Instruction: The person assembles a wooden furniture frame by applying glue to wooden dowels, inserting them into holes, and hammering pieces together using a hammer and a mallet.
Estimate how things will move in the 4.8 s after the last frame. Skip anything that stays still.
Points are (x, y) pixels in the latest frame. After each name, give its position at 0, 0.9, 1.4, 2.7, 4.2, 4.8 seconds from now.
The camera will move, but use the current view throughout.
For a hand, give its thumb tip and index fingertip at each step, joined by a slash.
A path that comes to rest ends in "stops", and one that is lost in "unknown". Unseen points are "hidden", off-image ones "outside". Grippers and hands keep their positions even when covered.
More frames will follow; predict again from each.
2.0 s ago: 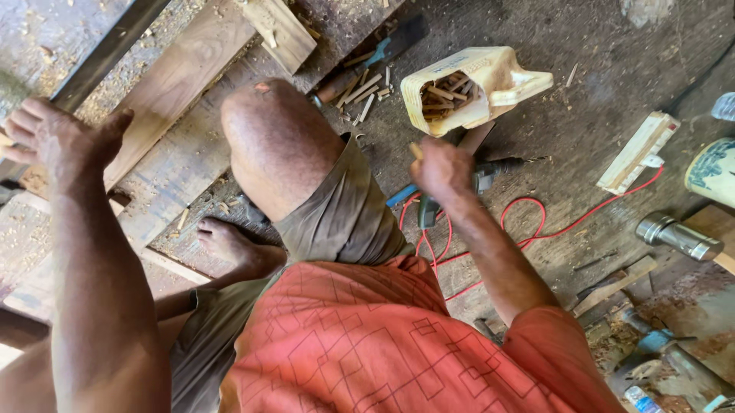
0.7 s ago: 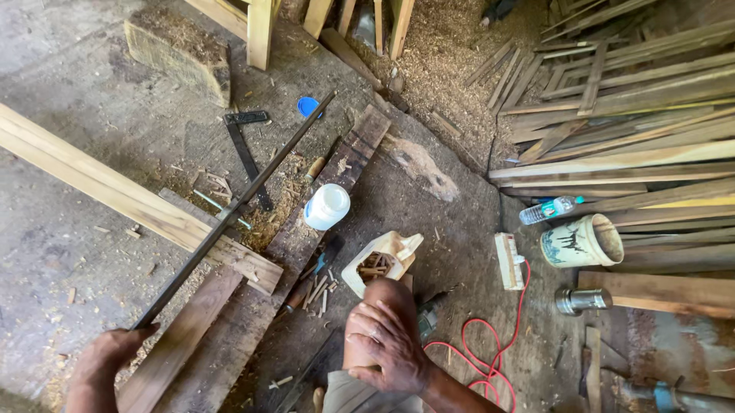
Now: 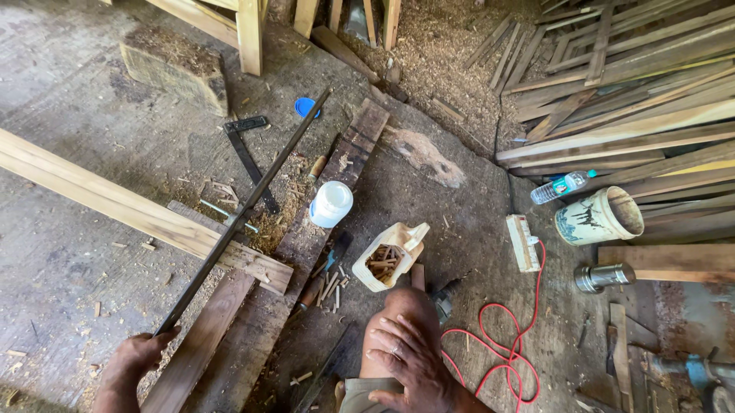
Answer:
left hand: (179, 329)/(164, 347) (173, 328)/(159, 348) (172, 343)/(173, 342) (175, 332)/(154, 347) (204, 362)/(169, 364) outside
right hand: (370, 395)/(372, 351) (371, 363)/(370, 336) (365, 344)/(363, 322) (358, 345)/(356, 330) outside outside

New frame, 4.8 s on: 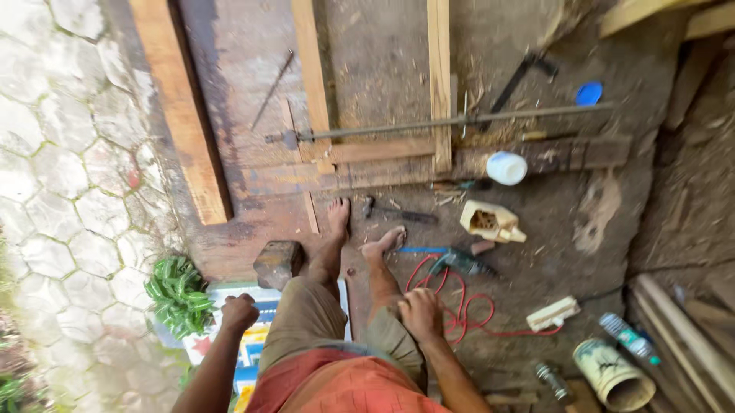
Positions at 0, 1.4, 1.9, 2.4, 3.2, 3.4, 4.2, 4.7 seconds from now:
left hand: (254, 303)/(258, 294) (240, 25)/(238, 25) outside outside outside outside outside outside
right hand: (401, 305)/(407, 297) outside unknown

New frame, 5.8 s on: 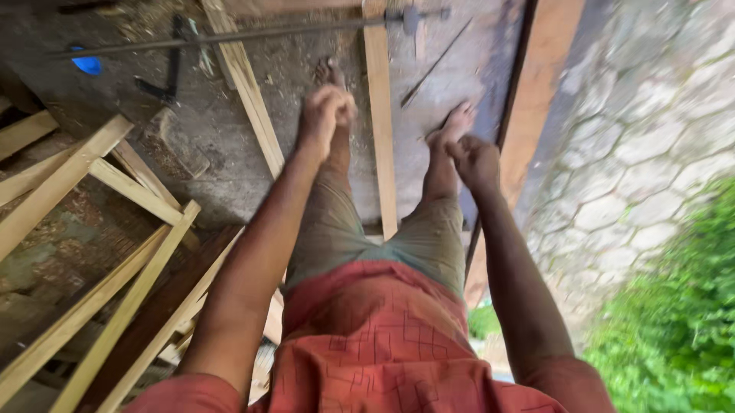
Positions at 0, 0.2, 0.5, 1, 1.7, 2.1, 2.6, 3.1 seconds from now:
thin metal rod tool: (434, 64) (434, 64) (434, 64) (436, 78) (448, 49) (450, 48) (450, 71) (450, 65)
left hand: (342, 95)/(346, 100) (331, 28)/(333, 31) unknown
right hand: (447, 141)/(452, 148) (432, 91)/(441, 99) (429, 88)/(435, 91) (435, 82)/(439, 81) (446, 81)/(445, 82) (447, 77)/(450, 84) (443, 92)/(452, 96) (441, 82)/(454, 85)

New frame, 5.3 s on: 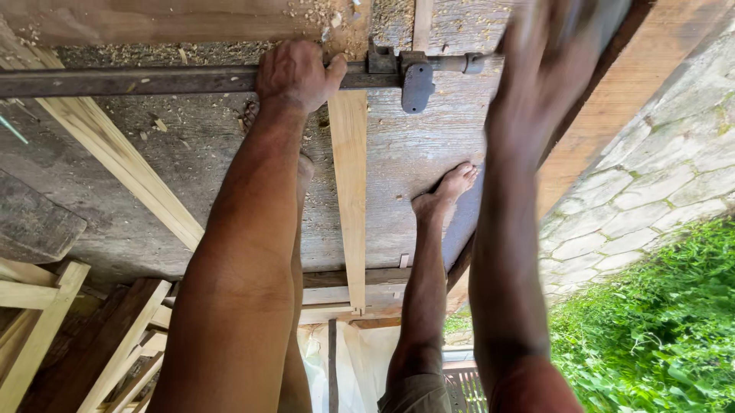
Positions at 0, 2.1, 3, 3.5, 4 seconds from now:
thin metal rod tool: hidden hidden (448, 132) (450, 133) (428, 170)
left hand: (341, 62)/(313, 82) (341, 60)/(314, 73) (336, 63)/(316, 69) (343, 62)/(319, 62) (336, 59)/(318, 72)

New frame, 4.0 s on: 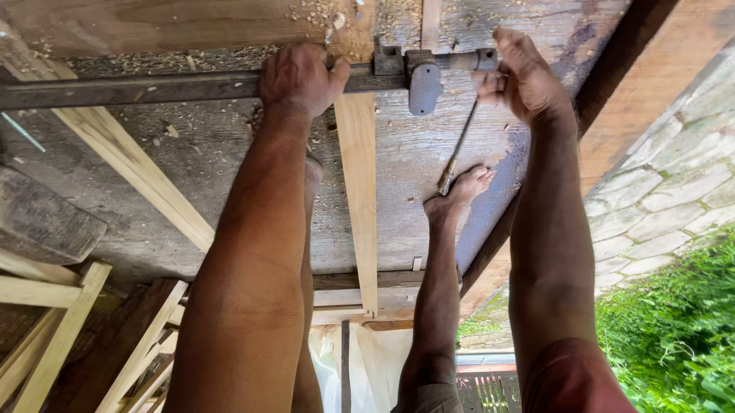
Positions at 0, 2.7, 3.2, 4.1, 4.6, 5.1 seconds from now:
long metal bar clamp: (115, 91) (146, 197) (333, 196) (468, 218) (326, 290) (326, 290)
rectangular wooden frame: (281, 189) (281, 189) (281, 189) (281, 189) (284, 220) (286, 249)
left hand: (340, 60)/(322, 74) (129, 161)/(143, 151) (386, 202)/(400, 206) (396, 177)/(351, 164) unknown
right hand: (492, 54)/(488, 49) (442, 145)/(442, 140) (414, 252)/(437, 230) (448, 215)/(462, 202) (419, 283)/(416, 270) (363, 313)/(361, 298)

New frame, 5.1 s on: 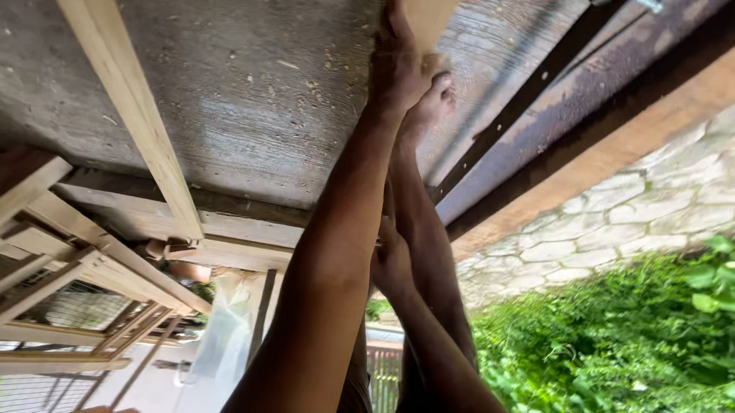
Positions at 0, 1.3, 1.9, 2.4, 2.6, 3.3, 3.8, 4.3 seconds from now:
rectangular wooden frame: (276, 115) outside outside outside outside outside outside outside
left hand: (446, 39)/outside outside outside outside outside outside outside outside
right hand: (359, 240)/(361, 220) outside outside outside unknown

